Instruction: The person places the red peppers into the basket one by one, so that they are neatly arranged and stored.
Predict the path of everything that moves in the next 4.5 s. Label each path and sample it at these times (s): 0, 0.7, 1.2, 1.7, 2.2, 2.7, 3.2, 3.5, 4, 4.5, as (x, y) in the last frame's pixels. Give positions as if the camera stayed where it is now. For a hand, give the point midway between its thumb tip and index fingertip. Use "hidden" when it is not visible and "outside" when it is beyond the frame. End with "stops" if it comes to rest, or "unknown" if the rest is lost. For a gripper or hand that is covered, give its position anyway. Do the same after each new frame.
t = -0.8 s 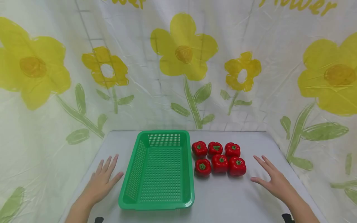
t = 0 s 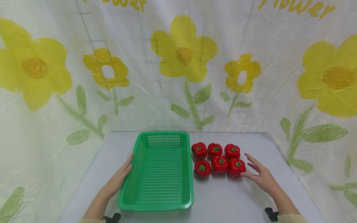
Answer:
red bell pepper: (237, 168) (237, 168) (240, 166) (235, 156) (230, 152) (221, 147) (212, 143) (207, 141) (197, 138) (188, 134)
right hand: (241, 163) (235, 165) (238, 164) (234, 155) (228, 151) (220, 146) (210, 142) (205, 140) (196, 136) (186, 132)

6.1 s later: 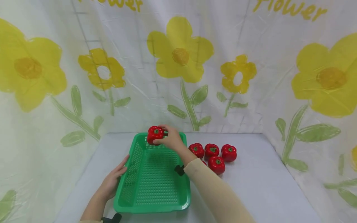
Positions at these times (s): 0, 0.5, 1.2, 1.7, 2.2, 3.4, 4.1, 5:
red bell pepper: (156, 135) (149, 143) (150, 148) stops
right hand: (153, 133) (147, 141) (147, 148) (146, 148) (148, 140) (165, 128) (194, 135) (215, 154)

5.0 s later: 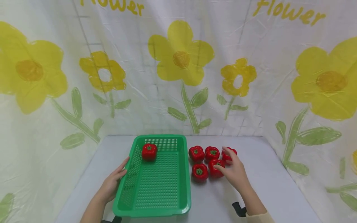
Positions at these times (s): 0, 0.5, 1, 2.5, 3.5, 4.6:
red bell pepper: (216, 168) (217, 168) (217, 168) (218, 157) (200, 145) (182, 140)
right hand: (216, 157) (217, 166) (216, 167) (217, 156) (200, 144) (182, 138)

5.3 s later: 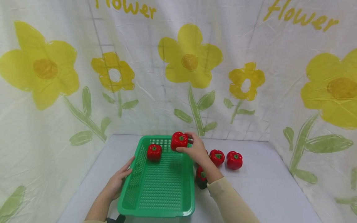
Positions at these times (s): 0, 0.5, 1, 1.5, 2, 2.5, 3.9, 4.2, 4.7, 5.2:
red bell pepper: (180, 141) (174, 141) (171, 146) (170, 149) stops
right hand: (179, 140) (172, 140) (169, 144) (169, 149) (168, 151) (168, 148) (180, 142) (191, 147) (200, 155) (204, 168)

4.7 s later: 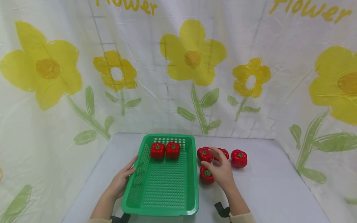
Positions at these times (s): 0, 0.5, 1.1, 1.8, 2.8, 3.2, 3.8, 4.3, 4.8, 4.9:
red bell pepper: (206, 175) (206, 175) (207, 174) (211, 174) (201, 161) (194, 156) (182, 150) (169, 147) (159, 153) (158, 154)
right hand: (204, 154) (208, 167) (207, 173) (211, 173) (205, 158) (197, 152) (183, 145) (169, 145) (159, 152) (157, 154)

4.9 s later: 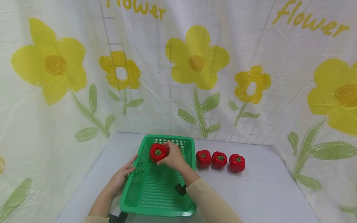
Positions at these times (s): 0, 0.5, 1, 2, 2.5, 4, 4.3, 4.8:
red bell pepper: (159, 153) (155, 159) (153, 164) stops
right hand: (157, 154) (153, 160) (152, 164) (154, 165) (155, 157) (206, 152) (219, 152) (236, 154)

